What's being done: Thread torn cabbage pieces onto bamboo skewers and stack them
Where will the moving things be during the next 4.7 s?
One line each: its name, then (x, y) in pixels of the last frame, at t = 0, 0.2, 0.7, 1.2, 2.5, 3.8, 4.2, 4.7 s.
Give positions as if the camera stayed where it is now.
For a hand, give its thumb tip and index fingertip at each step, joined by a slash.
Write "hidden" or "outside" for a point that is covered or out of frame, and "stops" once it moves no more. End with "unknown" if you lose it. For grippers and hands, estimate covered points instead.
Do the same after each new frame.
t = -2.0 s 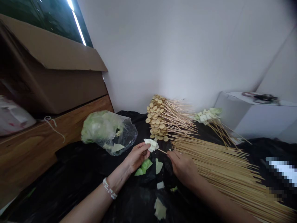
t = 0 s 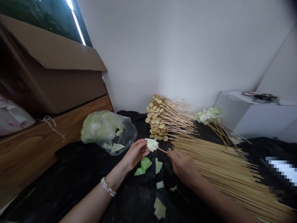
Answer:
bamboo skewer: (163, 151) (163, 152) (163, 152) (163, 152) (162, 154) (170, 144) (169, 145) (166, 148)
large white cabbage piece: (152, 144) (152, 145) (152, 145) (152, 146) (153, 145) (166, 141) (165, 141) (163, 146)
small white cabbage piece: hidden hidden hidden hidden hidden (155, 144) (150, 140) (141, 139)
left hand: (148, 143)/(147, 143) (148, 144)/(146, 143) (153, 148)/(152, 146) (153, 148)/(153, 147) (152, 147)/(152, 146) (155, 154)/(156, 149) (150, 147)/(150, 144) (141, 138)/(140, 135)
right hand: (170, 156)/(167, 157) (170, 156)/(166, 157) (170, 157)/(166, 158) (171, 158)/(166, 159) (165, 156)/(163, 161) (175, 148)/(171, 150) (174, 149)/(170, 151) (172, 152)/(168, 155)

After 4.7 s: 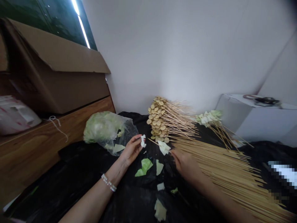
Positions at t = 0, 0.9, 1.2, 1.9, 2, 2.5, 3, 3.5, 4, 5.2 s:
bamboo skewer: (167, 150) (167, 151) (167, 151) (166, 153) (166, 153) (166, 154) (166, 156) (167, 152) (167, 155) (167, 152)
small white cabbage piece: (143, 141) (142, 139) (141, 139) (141, 140) (142, 140) (142, 141) (143, 143) (145, 141) (147, 143) (150, 143)
left hand: (143, 139)/(141, 136) (144, 140)/(144, 138) (144, 140)/(143, 139) (145, 141)/(142, 140) (145, 141)/(143, 140) (147, 143)/(144, 141) (148, 145)/(145, 144) (144, 140)/(143, 141) (146, 142)/(145, 144) (147, 144)/(149, 141)

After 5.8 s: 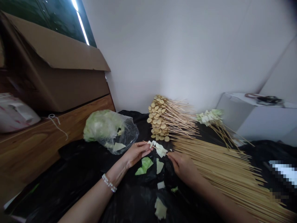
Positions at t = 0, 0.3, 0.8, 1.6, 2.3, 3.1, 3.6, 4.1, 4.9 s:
large white cabbage piece: (161, 151) (161, 149) (165, 144) (163, 148) stops
small white cabbage piece: (153, 144) (154, 143) (157, 139) (155, 143) stops
pale triangular cabbage piece: (160, 166) (160, 166) (160, 166) (143, 137) (145, 139) (145, 139) (147, 141) (146, 141) (149, 143)
left hand: (151, 146)/(151, 145) (153, 146)/(153, 145) (160, 168)/(164, 157) (144, 138)/(141, 138) (146, 140)/(144, 140) (145, 139)/(142, 139) (147, 139)/(145, 140) (145, 139)/(144, 139) (150, 143)/(148, 142)
right hand: (170, 156)/(166, 160) (170, 155)/(167, 158) (173, 152)/(169, 154) (171, 155)/(167, 156) stops

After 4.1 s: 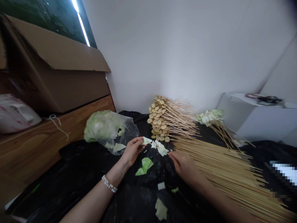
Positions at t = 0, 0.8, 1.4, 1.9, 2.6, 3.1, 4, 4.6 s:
bamboo skewer: (167, 153) (167, 153) (166, 154) (185, 131) (221, 117) (225, 129) (225, 129) hidden
large white cabbage piece: (162, 150) (162, 150) (160, 150) (175, 130) (213, 116) hidden hidden hidden
small white cabbage piece: (155, 145) (155, 145) (156, 146) (167, 126) hidden hidden hidden hidden
pale triangular cabbage piece: (147, 141) (150, 144) (151, 144) (162, 123) hidden hidden hidden hidden
left hand: (145, 139)/(144, 139) (150, 143)/(149, 143) (153, 146)/(152, 142) (149, 141)/(148, 137) (149, 141)/(149, 140) (149, 141)/(149, 140) (148, 140)/(149, 140) (153, 151)/(151, 151)
right hand: (171, 156)/(168, 159) (171, 156)/(167, 158) (170, 157)/(165, 157) (191, 139)/(187, 139) (224, 121)/(221, 122) unknown

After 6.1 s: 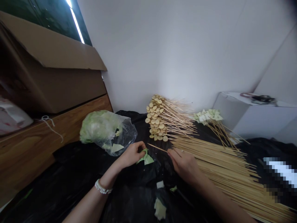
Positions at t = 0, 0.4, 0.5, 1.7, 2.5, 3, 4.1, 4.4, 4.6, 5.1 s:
light green cabbage piece: (148, 160) (148, 160) (148, 160) (147, 146) (145, 142) (147, 142) (150, 145) stops
darker green cabbage piece: (143, 155) (143, 147) (143, 147) (141, 148) (140, 149) (141, 146) (142, 146) (143, 147) (143, 148) (143, 149)
left hand: (145, 153)/(145, 152) (145, 145)/(146, 141) (148, 148)/(148, 140) (147, 151)/(146, 151) (145, 144)/(143, 136) (146, 144)/(145, 135) (150, 145)/(146, 135) (149, 145)/(147, 137) stops

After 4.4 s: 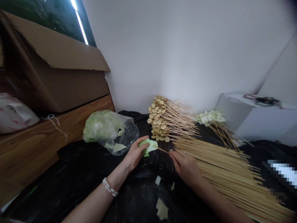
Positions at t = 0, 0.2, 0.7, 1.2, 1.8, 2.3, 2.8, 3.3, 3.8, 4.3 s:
light green cabbage piece: (152, 145) (151, 146) (152, 146) (155, 149) (158, 147) stops
darker green cabbage piece: (145, 147) (145, 148) (146, 149) (148, 149) (144, 141) (144, 144) (145, 140) (145, 140) (148, 144) (148, 147)
left hand: (151, 145)/(149, 137) (150, 145)/(150, 137) (150, 146)/(150, 138) (154, 149)/(153, 140) (145, 139)/(146, 137) (146, 139)/(145, 141) (145, 139)/(144, 140) (146, 142)/(143, 136) (150, 146)/(146, 135) (151, 145)/(148, 138)

